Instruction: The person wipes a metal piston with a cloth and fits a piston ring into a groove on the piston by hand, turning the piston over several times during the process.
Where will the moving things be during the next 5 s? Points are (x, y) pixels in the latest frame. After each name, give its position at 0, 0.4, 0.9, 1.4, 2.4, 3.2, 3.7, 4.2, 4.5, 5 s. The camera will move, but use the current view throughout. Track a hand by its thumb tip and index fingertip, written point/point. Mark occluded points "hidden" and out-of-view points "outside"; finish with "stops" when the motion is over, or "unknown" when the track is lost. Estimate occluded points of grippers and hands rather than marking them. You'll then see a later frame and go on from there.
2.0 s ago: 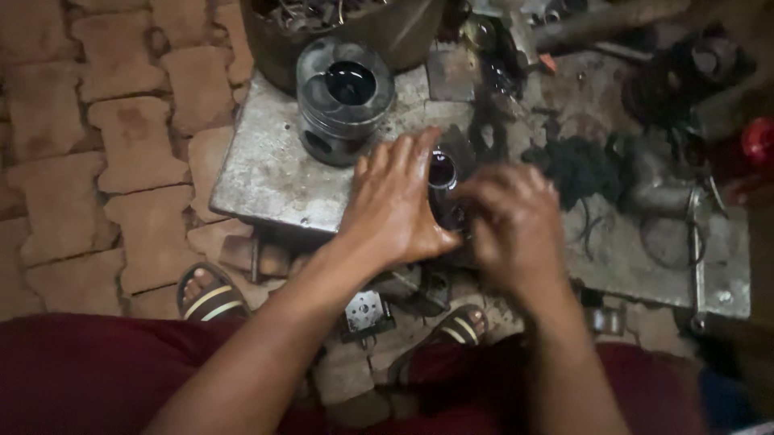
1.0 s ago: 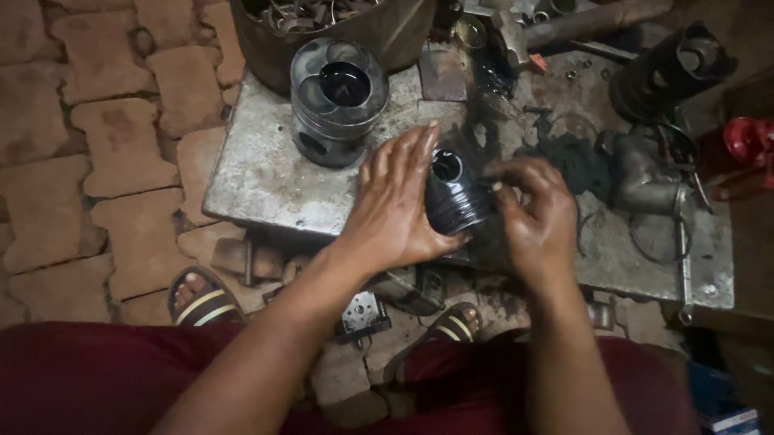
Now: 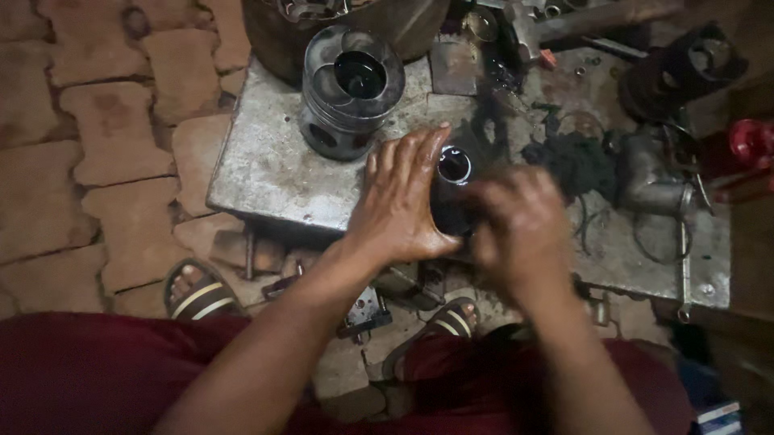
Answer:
small dark scouring cloth: (508, 189) (508, 189) (542, 192) (512, 189) (496, 196) hidden hidden (486, 205) (485, 207) (483, 211)
left hand: (453, 242)/(437, 123) (469, 241)/(440, 122) (469, 239)/(447, 120) (466, 248)/(445, 125) (464, 249)/(439, 126) (470, 251)/(443, 127) (466, 251)/(443, 123) (468, 250)/(449, 128) (473, 254)/(443, 128) (470, 248)/(443, 127)
right hand: (487, 223)/(472, 188) (517, 192)/(503, 168) (552, 177)/(548, 164) (530, 196)/(522, 180) (522, 209)/(497, 187) (513, 193)/(493, 170) (502, 221)/(478, 182) (519, 217)/(498, 186) (534, 207)/(525, 184) (520, 228)/(498, 199)

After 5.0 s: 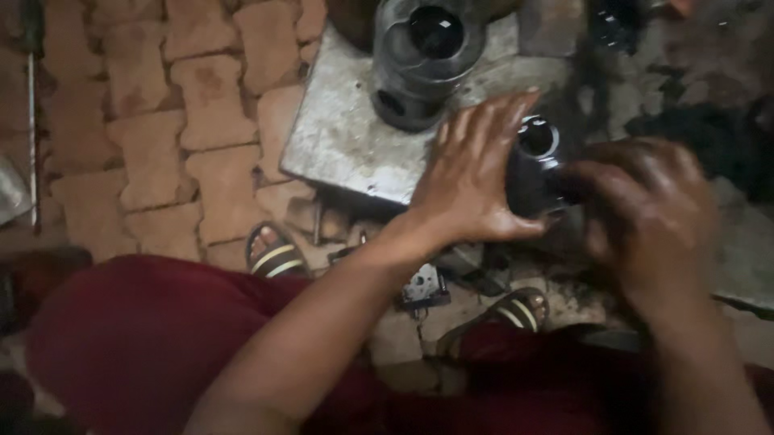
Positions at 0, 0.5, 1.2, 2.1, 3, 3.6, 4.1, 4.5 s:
left hand: (544, 230)/(526, 88) (531, 218)/(528, 90) (552, 226)/(537, 90) (524, 219)/(530, 86) (531, 216)/(530, 89) (529, 215)/(535, 86) (533, 211)/(533, 87) (526, 213)/(530, 87)
right hand: (609, 211)/(585, 176) (603, 184)/(585, 139) (609, 202)/(595, 153) (579, 207)/(567, 164) (613, 191)/(592, 154) (598, 184)/(580, 154) (597, 194)/(578, 161) (595, 185)/(578, 154)

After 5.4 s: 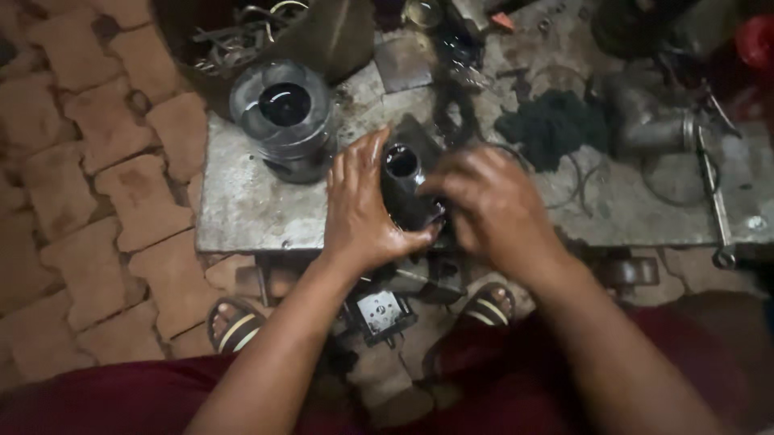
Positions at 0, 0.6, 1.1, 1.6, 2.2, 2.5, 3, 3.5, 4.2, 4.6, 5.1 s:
dark oily metal piston: (414, 175) (406, 180) (419, 181) (416, 185) (416, 185) (417, 185) (421, 183) (420, 181) (418, 179) (416, 185) (409, 209)
small dark scouring cloth: hidden hidden hidden hidden (456, 215) (463, 209) (475, 199) hidden hidden hidden (462, 204)
left hand: (430, 228)/(382, 129) (425, 235)/(379, 125) (433, 235)/(381, 135) (432, 235)/(385, 132) (432, 237)/(382, 131) (432, 243)/(387, 133) (434, 235)/(386, 133) (430, 236)/(384, 130) (438, 237)/(384, 131) (433, 233)/(382, 137) (435, 268)/(358, 155)
right hand: (470, 197)/(438, 182) (462, 192)/(432, 174) (473, 196)/(447, 171) (487, 187)/(462, 158) (475, 209)/(456, 197) (473, 217)/(439, 193) (487, 220)/(464, 193) (448, 228)/(437, 208) (454, 217)/(450, 201) (455, 204)/(449, 191) (469, 198)/(466, 188)

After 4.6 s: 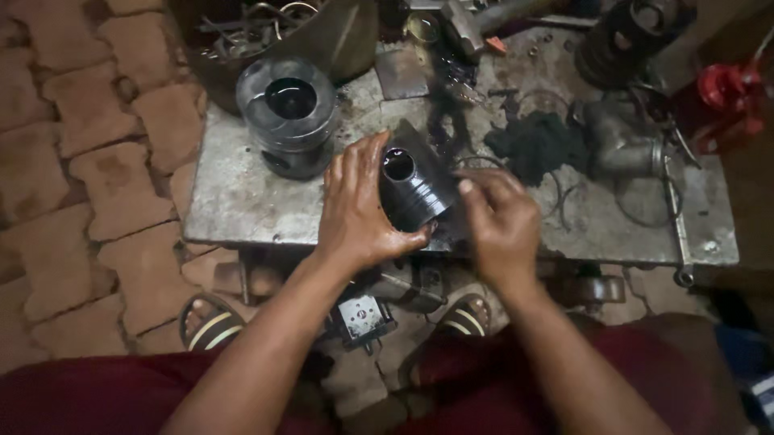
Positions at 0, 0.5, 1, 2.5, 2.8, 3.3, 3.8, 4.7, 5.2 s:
dark oily metal piston: (414, 179) (407, 201) (396, 202) (383, 214) (381, 215) (378, 214) (384, 215) (382, 191) (394, 197)
small dark scouring cloth: hidden (458, 201) (446, 204) hidden (420, 211) (417, 209) (445, 180) (425, 183) (415, 185)
left hand: (427, 228)/(384, 129) (428, 262)/(361, 143) (406, 256)/(347, 153) (366, 193)/(382, 185) (356, 159)/(344, 214) (348, 157)/(350, 197) (348, 154)/(354, 191) (357, 137)/(366, 176) (363, 140)/(369, 185)
right hand: (453, 199)/(447, 186) (465, 195)/(463, 185) (446, 200)/(442, 189) (416, 238)/(404, 214) (432, 228)/(423, 210) (433, 211)/(428, 196) (455, 192)/(455, 178) (428, 197)/(402, 189) (434, 188)/(404, 173)

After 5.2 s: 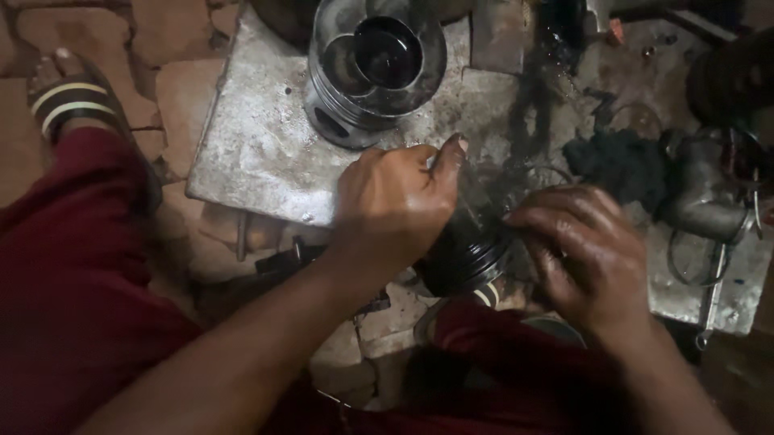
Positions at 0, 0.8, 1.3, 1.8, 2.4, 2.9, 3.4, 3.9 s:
small dark scouring cloth: (504, 230) (513, 233) hidden hidden hidden (508, 248) (513, 240) (516, 234)
left hand: (457, 152)/(436, 199) (458, 157)/(439, 185) (458, 157)/(440, 189) (466, 142)/(444, 190) (462, 141)/(441, 185) (458, 148)/(447, 178) (458, 141)/(446, 185) (460, 153)/(446, 176)
right hand: (522, 238)/(500, 214) (535, 249)/(524, 234) (516, 259)/(498, 248) (521, 264)/(494, 239) (514, 283)/(490, 250) (523, 276)/(500, 252) (491, 294)/(471, 271) (535, 248)/(532, 230)

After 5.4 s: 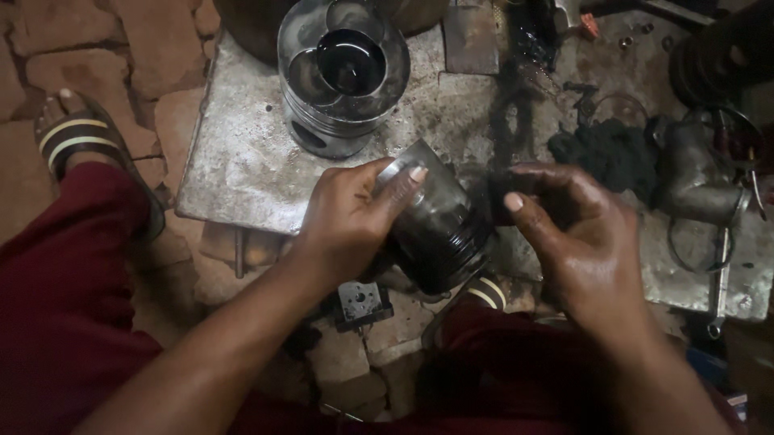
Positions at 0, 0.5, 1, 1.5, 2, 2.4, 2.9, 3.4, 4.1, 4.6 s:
dark oily metal piston: (434, 220) (440, 222) (442, 221) (440, 222) (430, 223) (433, 219) (432, 208) (433, 212) (417, 219) (431, 214)
small dark scouring cloth: (502, 197) (503, 205) (493, 210) (483, 216) (460, 239) (455, 245) (454, 243) (471, 248) hidden hidden
left hand: (415, 177)/(417, 196) (410, 175)/(407, 209) (420, 173)/(411, 207) (444, 208)/(426, 200) (430, 191)/(418, 200) (434, 187)/(421, 198) (434, 184)/(418, 182) (437, 172)/(409, 193) (418, 159)/(400, 172) (417, 170)/(398, 168)
right hand: (514, 204)/(516, 186) (511, 217)/(513, 195) (502, 220)/(500, 206) (496, 223)/(493, 206) (469, 255)/(462, 232) (479, 269)/(471, 233) (474, 269)/(467, 237) (498, 261)/(479, 233) (488, 303)/(456, 277) (513, 282)/(500, 242)

